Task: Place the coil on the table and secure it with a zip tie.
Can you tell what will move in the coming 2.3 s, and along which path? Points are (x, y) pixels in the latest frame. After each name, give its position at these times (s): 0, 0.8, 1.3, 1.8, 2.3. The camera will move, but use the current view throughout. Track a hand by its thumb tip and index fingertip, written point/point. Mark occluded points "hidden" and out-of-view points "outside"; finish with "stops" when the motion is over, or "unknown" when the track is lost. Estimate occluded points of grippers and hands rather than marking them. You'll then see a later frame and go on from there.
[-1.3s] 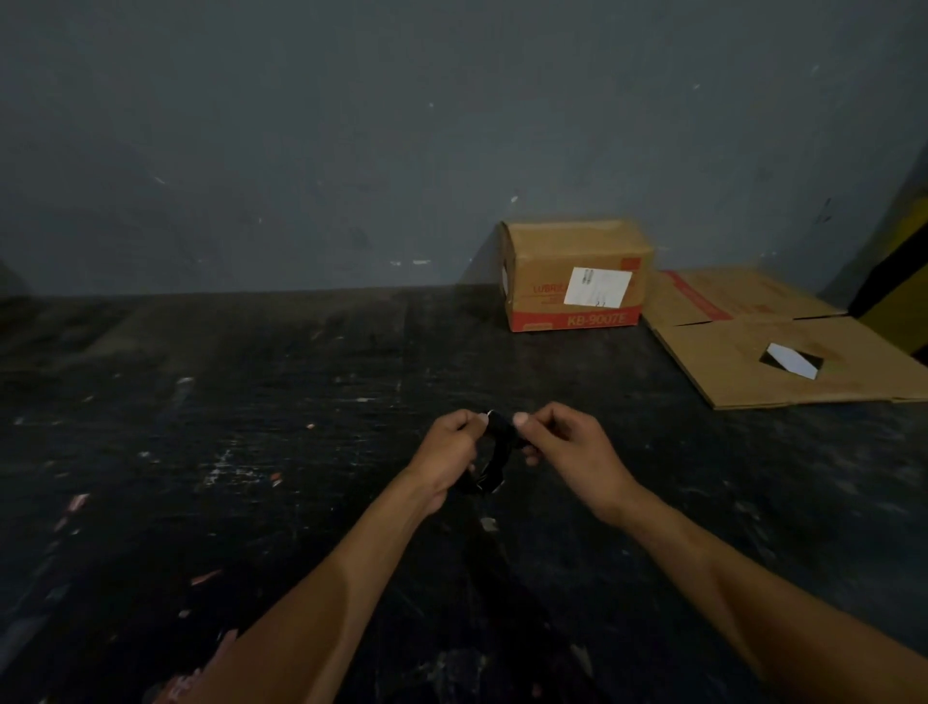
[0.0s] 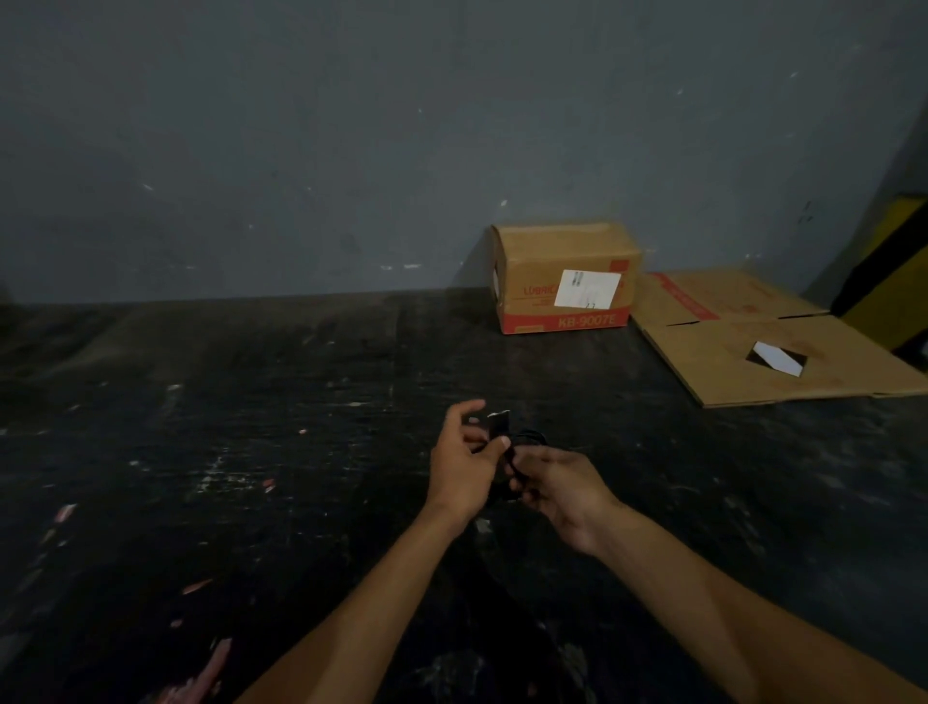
coiled black cable: (516, 462) (511, 488) (517, 511) (524, 498) (511, 553)
left hand: (502, 437)/(487, 404) (521, 478)/(511, 443) (527, 487)/(515, 455) (504, 497)/(490, 479) (485, 545)/(475, 525)
right hand: (514, 460)/(504, 453) (526, 471)/(523, 460) (528, 470)/(522, 457) (559, 461)/(557, 461) (561, 542)/(541, 537)

